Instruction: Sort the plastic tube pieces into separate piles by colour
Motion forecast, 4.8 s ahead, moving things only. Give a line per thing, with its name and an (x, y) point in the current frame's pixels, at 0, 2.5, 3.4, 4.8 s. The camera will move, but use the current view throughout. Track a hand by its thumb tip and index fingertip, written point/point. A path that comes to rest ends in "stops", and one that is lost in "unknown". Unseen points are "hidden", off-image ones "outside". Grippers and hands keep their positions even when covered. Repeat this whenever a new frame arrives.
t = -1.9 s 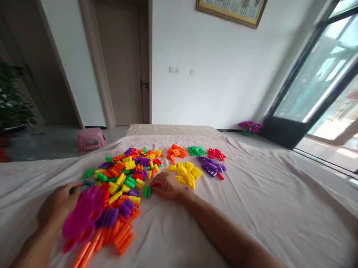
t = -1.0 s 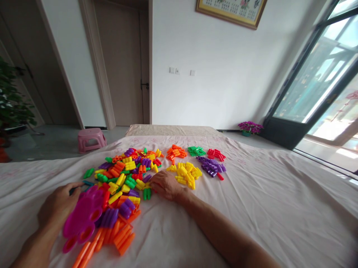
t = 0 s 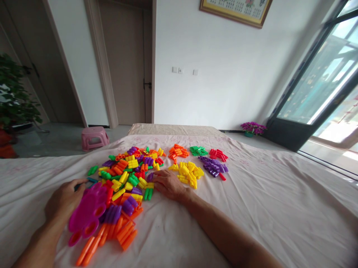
red tube piece: (161, 183) (161, 183) (166, 174) (171, 160)
right hand: (154, 185)/(150, 182) (184, 158)/(180, 155) (163, 177)/(162, 174) (177, 169)/(172, 163)

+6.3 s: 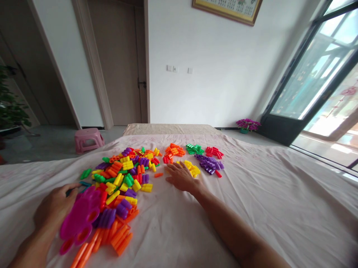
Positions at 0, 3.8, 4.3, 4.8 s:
left hand: (78, 186)/(78, 188) (86, 184)/(87, 183) unknown
right hand: (167, 179)/(165, 169) (169, 175)/(165, 171) (167, 168)/(160, 164) (155, 188)/(150, 186)

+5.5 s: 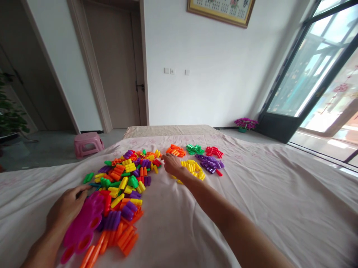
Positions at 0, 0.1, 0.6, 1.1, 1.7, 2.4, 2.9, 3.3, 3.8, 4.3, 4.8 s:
magenta round plastic piece with sockets: (83, 224) (83, 224) (83, 224) (90, 219) (114, 196) (102, 201) (102, 201) (102, 201) (102, 201) (102, 201) (112, 202)
long orange tube piece: (93, 253) (93, 253) (93, 253) (91, 256) (104, 238) (117, 220) stops
teal square plastic frame: (93, 186) (93, 186) (93, 186) (93, 186) (93, 186) (93, 186) (93, 186) (93, 186) (93, 186) (93, 186) (83, 191)
left hand: (88, 188)/(90, 188) (88, 188)/(90, 188) (89, 188)/(90, 189) (97, 230)/(97, 196) (130, 207)/(129, 187) (167, 204)/(171, 205) (164, 207)/(168, 209) (164, 209)/(167, 210) (164, 210)/(168, 211) (139, 187)/(142, 186) (111, 182)/(105, 176)
right hand: (168, 162)/(163, 159) (176, 157)/(171, 154) (220, 164)/(218, 162) (217, 158)/(215, 154) (158, 172)/(158, 173) (158, 167)/(159, 167) (157, 167)/(158, 168) (158, 166)/(159, 167) (156, 166)/(157, 165) (156, 165)/(157, 166) (156, 166)/(156, 161)

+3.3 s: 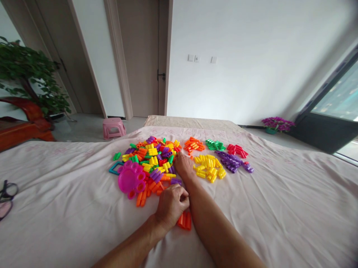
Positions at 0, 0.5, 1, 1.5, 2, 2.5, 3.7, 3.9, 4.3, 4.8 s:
left hand: (183, 198)/(186, 200) (183, 199)/(187, 201) (162, 173)/(164, 172) (136, 164)/(130, 158) (128, 161)/(126, 157) (127, 163)/(124, 159) (128, 162)/(128, 161) stops
right hand: (177, 156)/(178, 158) (175, 156)/(176, 155) (176, 155)/(176, 156) (176, 156)/(175, 151) (205, 156)/(202, 151) (171, 160)/(171, 157) (218, 144)/(218, 141) (217, 153)/(217, 152) (224, 159)/(221, 155) (183, 165)/(180, 160)

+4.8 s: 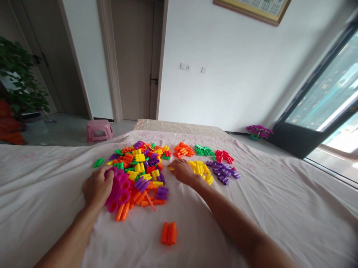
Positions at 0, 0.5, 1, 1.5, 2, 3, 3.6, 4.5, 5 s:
magenta round plastic piece with sockets: (118, 189) (119, 189) (119, 189) hidden hidden (103, 188) (103, 188) (109, 190) (109, 191)
purple triple tube block: (162, 193) (162, 193) (162, 193) (162, 193) (162, 193) (162, 193) (162, 193) (162, 193) (180, 166)
short yellow tube piece: (172, 168) (188, 162) hidden hidden hidden hidden hidden hidden hidden
purple double tube piece: (161, 179) (161, 179) (161, 179) (161, 179) (157, 172) hidden hidden hidden hidden
right hand: (171, 171)/(169, 166) (190, 165)/(185, 162) (186, 166)/(181, 166) (161, 171)/(159, 170) (161, 167)/(162, 165) (194, 155)/(193, 158) (164, 173)/(160, 169) (169, 184)/(168, 180) (177, 174)/(177, 169)

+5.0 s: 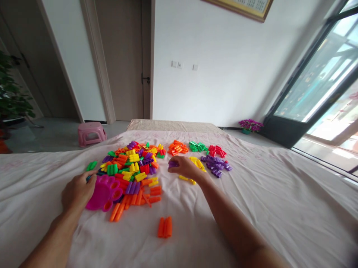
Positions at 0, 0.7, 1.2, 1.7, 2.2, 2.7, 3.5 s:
magenta round plastic piece with sockets: (104, 193) (104, 192) (104, 192) (105, 191) (97, 193) stops
yellow tube piece: (153, 182) (153, 182) (153, 179) (156, 180) (150, 175) stops
left hand: (96, 175)/(96, 173) (95, 175)/(96, 174) (95, 174)/(97, 172) (95, 174)/(96, 173) (147, 177)/(145, 175) (148, 179)/(144, 183) (148, 181)/(146, 182)
right hand: (171, 171)/(171, 166) (203, 151)/(201, 149) (149, 183)/(147, 178) (153, 173)/(156, 180) (153, 172)/(153, 173) (153, 171)/(153, 172) (153, 172)/(149, 170)

